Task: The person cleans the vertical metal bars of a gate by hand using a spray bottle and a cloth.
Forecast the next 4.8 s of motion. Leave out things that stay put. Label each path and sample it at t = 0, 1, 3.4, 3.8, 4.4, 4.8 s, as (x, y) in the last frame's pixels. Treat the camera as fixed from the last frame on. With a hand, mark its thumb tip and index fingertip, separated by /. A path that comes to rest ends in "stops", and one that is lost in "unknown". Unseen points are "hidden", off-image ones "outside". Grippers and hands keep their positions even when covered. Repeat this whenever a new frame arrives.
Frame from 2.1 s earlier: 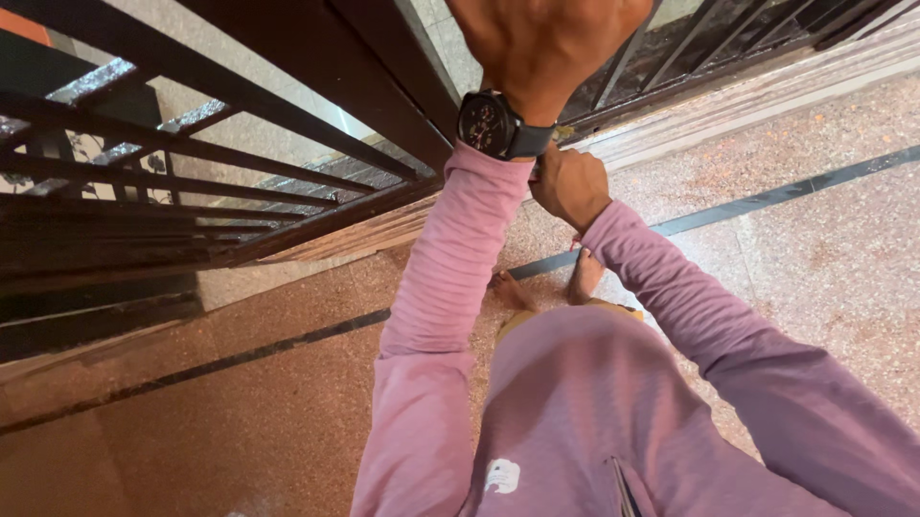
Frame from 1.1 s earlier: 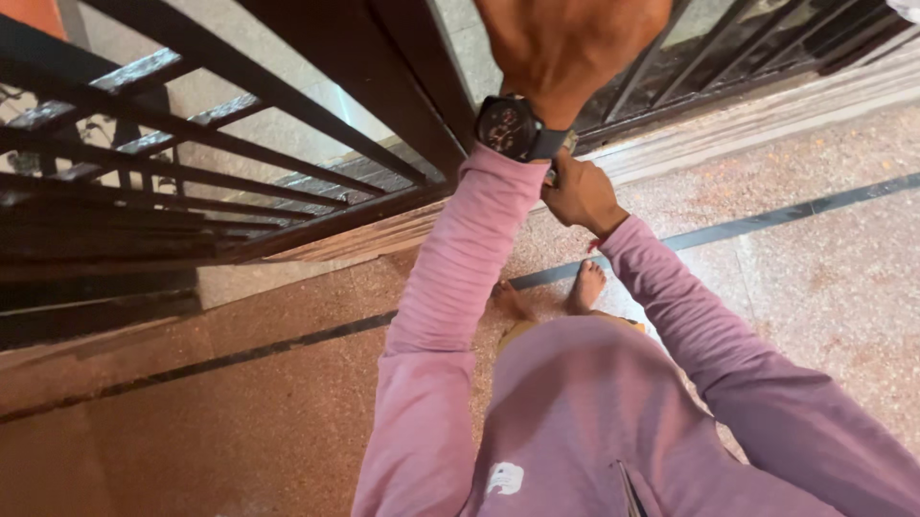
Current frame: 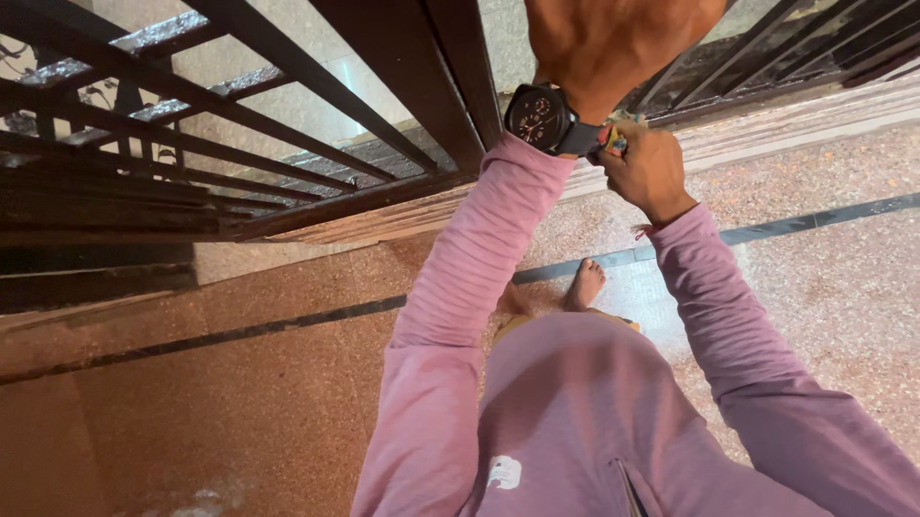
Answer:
multicolored patterned cloth: (612, 141) (593, 183) (663, 132) (726, 90) outside outside
left hand: outside (630, 16)/(643, 2) unknown
right hand: (593, 151)/(606, 142) (587, 155)/(576, 130) (674, 132)/(675, 117) (784, 82)/(733, 65) outside outside

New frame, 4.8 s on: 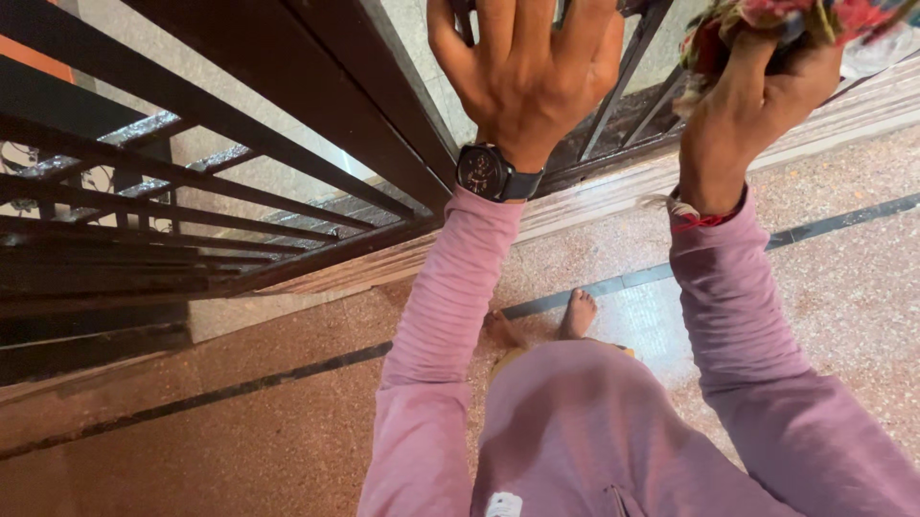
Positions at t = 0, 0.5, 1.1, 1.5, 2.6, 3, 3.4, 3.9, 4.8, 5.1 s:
multicolored patterned cloth: (783, 23) (677, 94) (637, 141) (677, 126) (699, 122) (661, 155) (674, 155) (707, 87) (614, 155) (627, 141)
left hand: outside outside outside outside (518, 0)/(522, 2) (517, 4)/outside (515, 18)/outside (521, 13)/outside (521, 10)/outside (530, 0)/outside
right hand: (761, 23)/(755, 27) (664, 93)/(690, 53) (629, 143)/(636, 126) (656, 118)/(691, 93) (690, 94)/(724, 71) (651, 147)/(674, 117) (676, 132)/(685, 115) (692, 27)/(725, 1) (618, 136)/(619, 129) (616, 112)/(626, 106)

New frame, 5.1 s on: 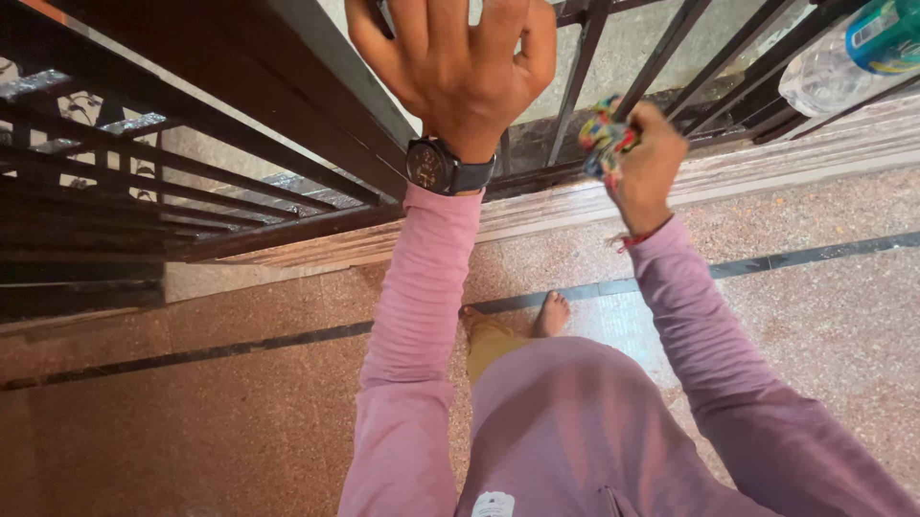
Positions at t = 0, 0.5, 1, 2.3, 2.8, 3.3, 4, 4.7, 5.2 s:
multicolored patterned cloth: (607, 141) (665, 77) (615, 150) (676, 64) (620, 147) (675, 33) (637, 93) (624, 109) (628, 103)
right hand: (599, 110)/(610, 106) (664, 39)/(691, 13) (615, 128)/(628, 111) (688, 12)/(694, 27) (623, 134)/(623, 130) (678, 7)/outside (634, 71)/(645, 70) (635, 114)/(642, 94) (631, 116)/(637, 112)

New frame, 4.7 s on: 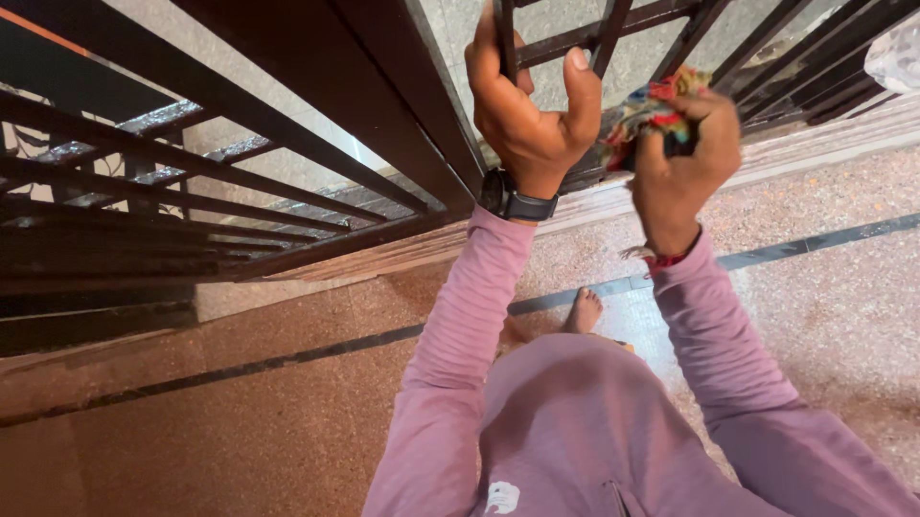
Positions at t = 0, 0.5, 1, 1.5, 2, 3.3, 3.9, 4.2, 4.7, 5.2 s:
multicolored patterned cloth: (654, 118) (657, 110) (618, 150) (660, 85) (612, 160) (642, 136) (675, 89) (640, 128) (601, 168) (599, 111)
left hand: (575, 54)/(483, 11) (572, 56)/(484, 11) (571, 54)/(475, 8) (568, 56)/(474, 12) (580, 55)/(487, 8) (583, 53)/(497, 10) (585, 53)/(501, 11) (587, 54)/(511, 19) (586, 72)/(511, 21) (536, 84)/(509, 21)
right hand: (665, 121)/(674, 102) (660, 122)/(667, 119) (619, 148)/(631, 143) (691, 84)/(692, 43) (608, 168)/(614, 159) (673, 114)/(655, 131) (673, 47)/(694, 58) (631, 101)/(653, 112) (593, 156)/(616, 155) (632, 91)/(630, 63)

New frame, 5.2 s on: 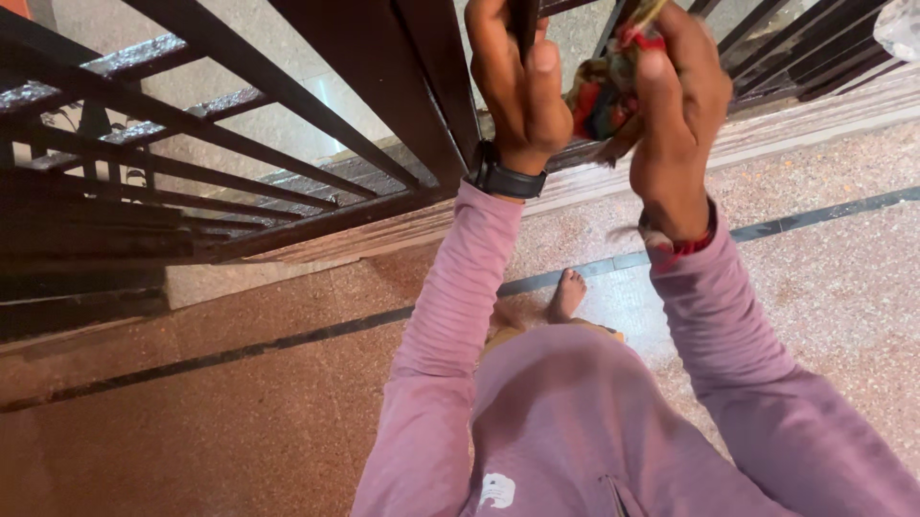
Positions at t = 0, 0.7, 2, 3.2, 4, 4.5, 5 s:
multicolored patterned cloth: (611, 79) (599, 125) (571, 84) (545, 67) (627, 116) (519, 126) (558, 57)
left hand: (547, 48)/outside (551, 17)/outside (543, 52)/(545, 7) (539, 50)/(529, 18) (548, 42)/(526, 16) (541, 57)/(531, 36) (523, 62)/(507, 11)
right hand: (648, 57)/(646, 26) (599, 124)/(598, 114) (604, 43)/(575, 2) (585, 44)/outside (588, 71)/(548, 26) (534, 94)/outside (609, 56)/outside

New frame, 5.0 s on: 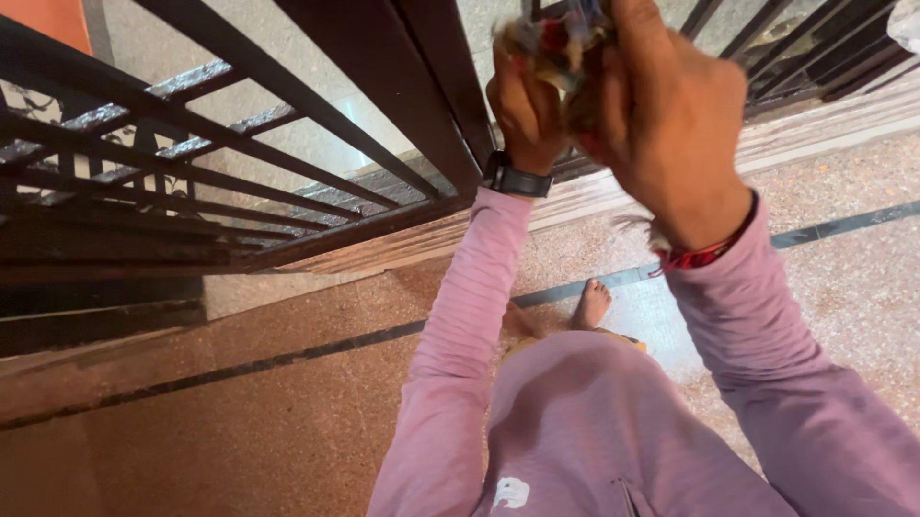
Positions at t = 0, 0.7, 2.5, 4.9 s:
multicolored patterned cloth: (563, 60) (605, 56) (686, 43) hidden
left hand: (534, 68)/(518, 21) (536, 58)/(533, 23) (534, 59)/(534, 19) (516, 62)/(517, 32)
right hand: (611, 58)/outside outside/(634, 45) outside/(749, 8) unknown

